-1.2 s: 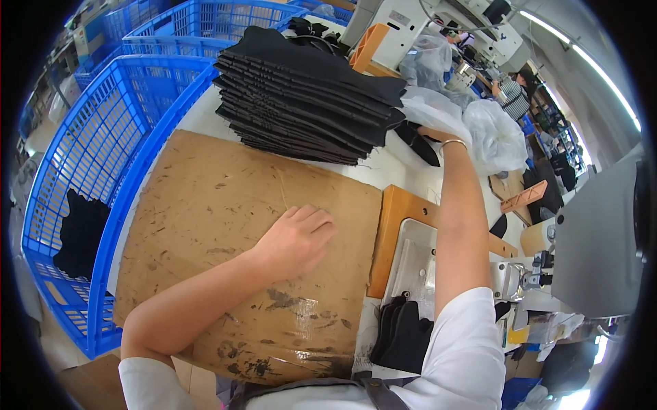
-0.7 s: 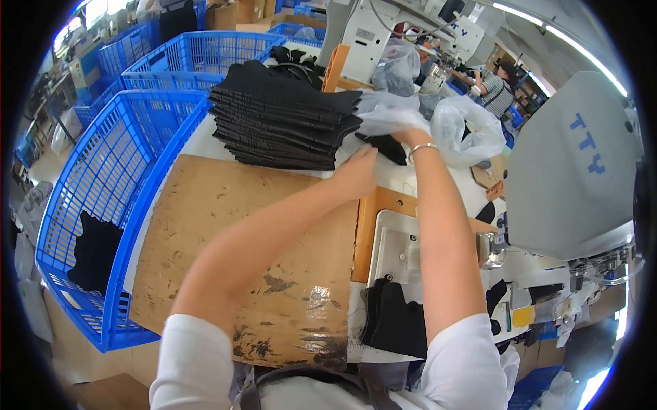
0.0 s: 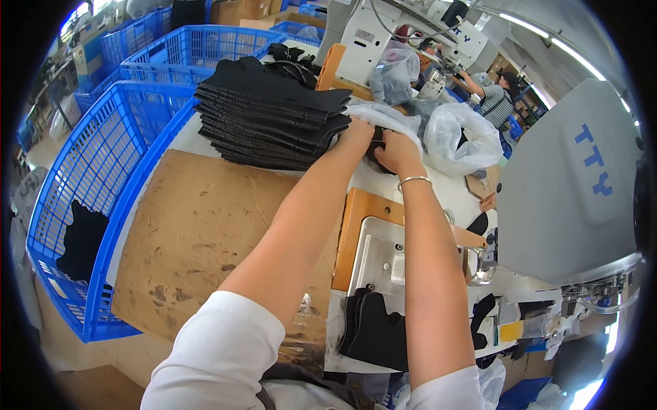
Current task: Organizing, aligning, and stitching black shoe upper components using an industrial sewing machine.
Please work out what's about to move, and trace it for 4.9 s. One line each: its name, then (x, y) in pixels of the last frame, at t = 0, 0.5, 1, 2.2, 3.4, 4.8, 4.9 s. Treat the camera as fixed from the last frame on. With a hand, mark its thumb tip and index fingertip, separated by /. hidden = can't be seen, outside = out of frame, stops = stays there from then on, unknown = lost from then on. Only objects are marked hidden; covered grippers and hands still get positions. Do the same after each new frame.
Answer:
translucent white plastic bag: (388, 119) (380, 125) (374, 135) stops
bundle of black fabric pieces: (379, 147) (373, 152) (376, 141) (365, 134) (367, 129) (370, 143) (370, 143)
small stack of curved black fabric pieces: hidden hidden hidden hidden (331, 211) (302, 362) (294, 355)
left hand: (365, 136)/(370, 125) (352, 139)/(354, 132) (377, 143)/(380, 138) (354, 168)/(354, 152) (340, 180)/(346, 190) (284, 371)/(295, 355) (262, 345)/(260, 336)
right hand: (379, 148)/(383, 138) (386, 168)/(388, 168) (363, 156)/(369, 144) (376, 133)/(376, 130) (365, 145)/(371, 135) (340, 355)/(331, 333) (341, 350)/(330, 332)

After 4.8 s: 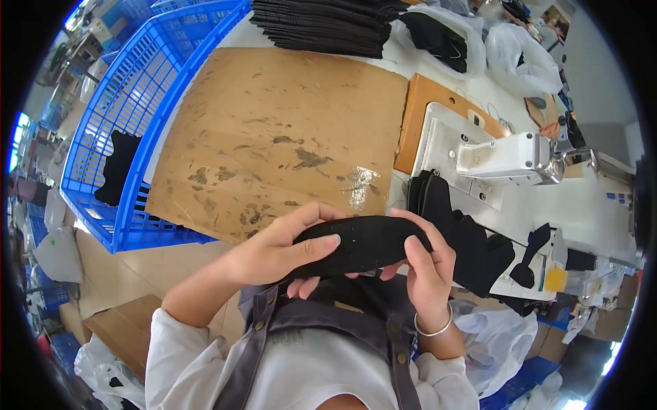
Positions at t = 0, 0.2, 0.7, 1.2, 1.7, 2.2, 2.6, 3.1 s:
small stack of curved black fabric pieces: (359, 244) (350, 240) (337, 228) (323, 327) hidden (438, 334) (475, 345) (336, 244)
left hand: (338, 250)/(353, 236) (315, 221)/(314, 214) (304, 215)/(298, 210) (303, 307)/(305, 297) (358, 312)/(372, 304) (406, 358)/(446, 335) (345, 302)/(347, 285) (321, 223)/(322, 209)
right hand: (405, 240)/(396, 214) (404, 239)/(393, 218) (352, 278)/(381, 232) (330, 355)/(318, 312) outside (422, 352)/(432, 346) (476, 360)/(477, 347) (359, 254)/(367, 236)

